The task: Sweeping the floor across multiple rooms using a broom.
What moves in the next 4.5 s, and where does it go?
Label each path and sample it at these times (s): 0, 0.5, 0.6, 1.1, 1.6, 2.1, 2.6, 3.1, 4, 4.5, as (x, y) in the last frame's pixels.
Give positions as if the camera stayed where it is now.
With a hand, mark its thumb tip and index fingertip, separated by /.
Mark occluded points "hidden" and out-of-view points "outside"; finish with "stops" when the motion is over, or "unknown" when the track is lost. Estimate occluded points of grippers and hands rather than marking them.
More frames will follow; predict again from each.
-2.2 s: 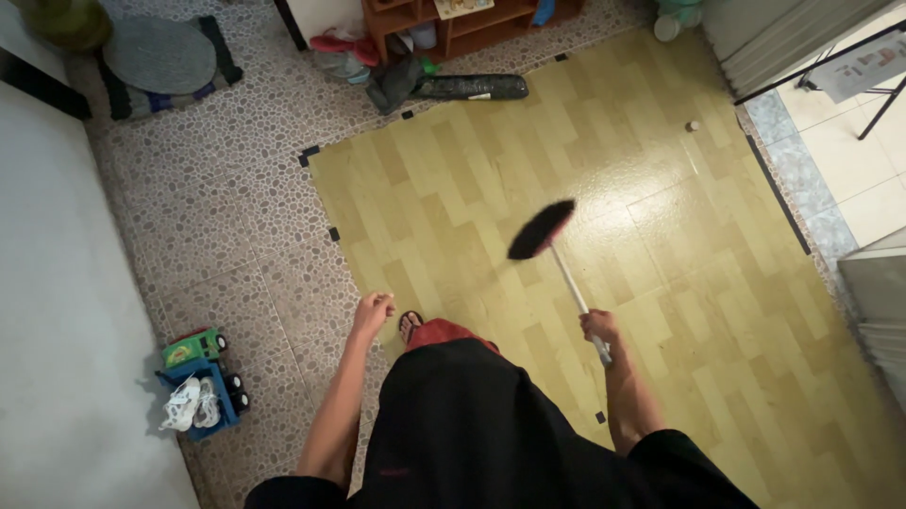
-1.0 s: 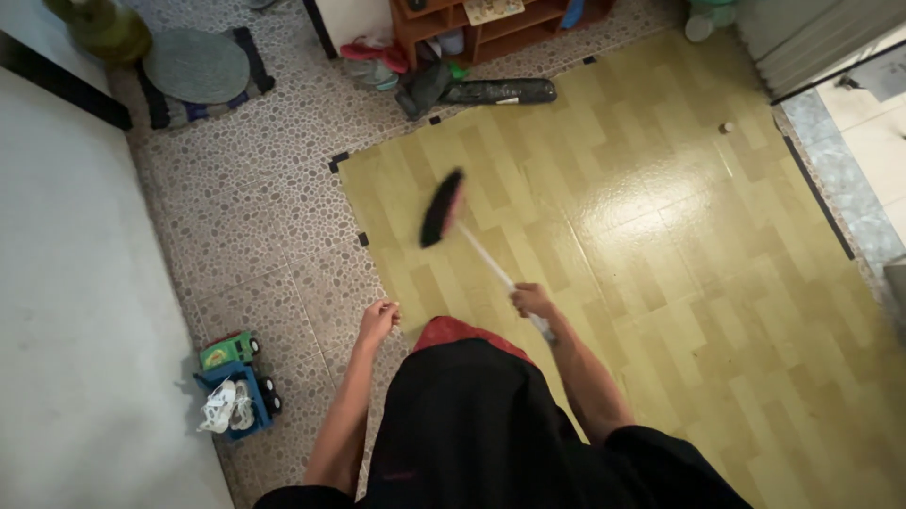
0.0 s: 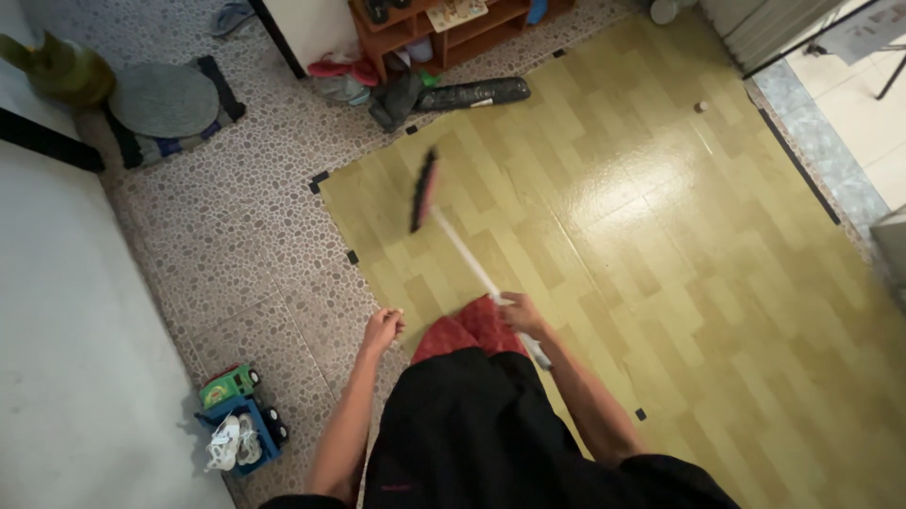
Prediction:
broom with black bristles and white handle: (453, 236) (414, 249) (439, 237) (567, 239) (537, 203) (383, 224) (501, 215) (577, 245) (422, 201) (596, 239)
left hand: (403, 307)/(404, 312) (401, 297)/(403, 300) (403, 292)/(404, 296) (429, 255)/(428, 262) (428, 244)/(428, 251) (393, 230)/(394, 236) (385, 228)/(385, 234) (385, 223)/(384, 231) (386, 223)/(385, 230) (435, 219)/(433, 226)
right hand: (503, 297)/(496, 310) (461, 289)/(457, 282) (484, 285)/(479, 276) (595, 298)/(590, 295) (553, 269)/(557, 261) (433, 268)/(430, 256) (529, 273)/(523, 272) (558, 289)/(557, 290) (450, 255)/(451, 249) (598, 295)/(595, 294)

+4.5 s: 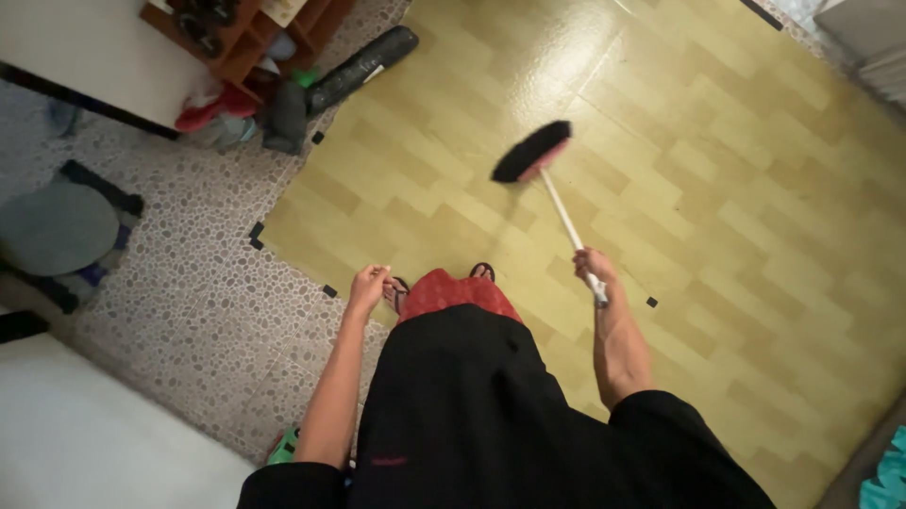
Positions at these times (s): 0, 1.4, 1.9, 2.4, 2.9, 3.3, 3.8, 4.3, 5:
broom with black bristles and white handle: (553, 194) (481, 185) (616, 176) (447, 165) (376, 177) (448, 122) (528, 114) (351, 111) (523, 108)
left hand: (389, 265)/(391, 269) (426, 250)/(427, 255) (432, 230)/(433, 235) (406, 208)/(408, 215) (370, 189)/(373, 195) (363, 167)/(366, 173) (378, 136)/(379, 144) (362, 118)/(363, 128) (357, 119)/(359, 128)
right hand: (578, 250)/(574, 249) (530, 232)/(524, 233) (622, 228)/(617, 226) (511, 228)/(507, 218) (434, 213)/(427, 207) (500, 175)/(497, 170) (537, 181)/(537, 178) (414, 166)/(411, 158) (543, 171)/(541, 168)

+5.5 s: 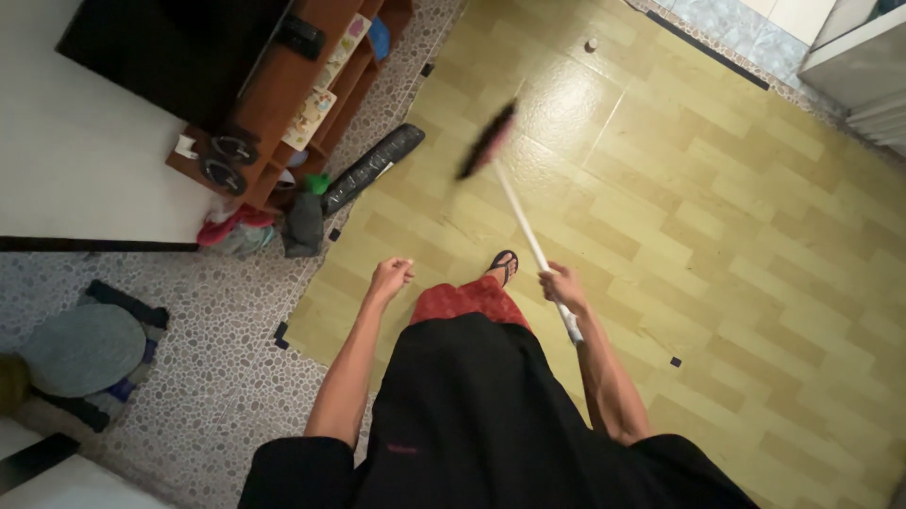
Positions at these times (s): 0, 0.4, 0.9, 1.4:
broom with black bristles and white handle: (510, 194) (472, 191) (580, 188) (479, 167)
left hand: (412, 258)/(413, 262) (437, 234)/(430, 242) (450, 207)/(447, 210) (475, 192)/(471, 197)
right hand: (542, 271)/(540, 262) (513, 254)/(509, 251) (588, 245)/(584, 246) (525, 231)/(524, 221)

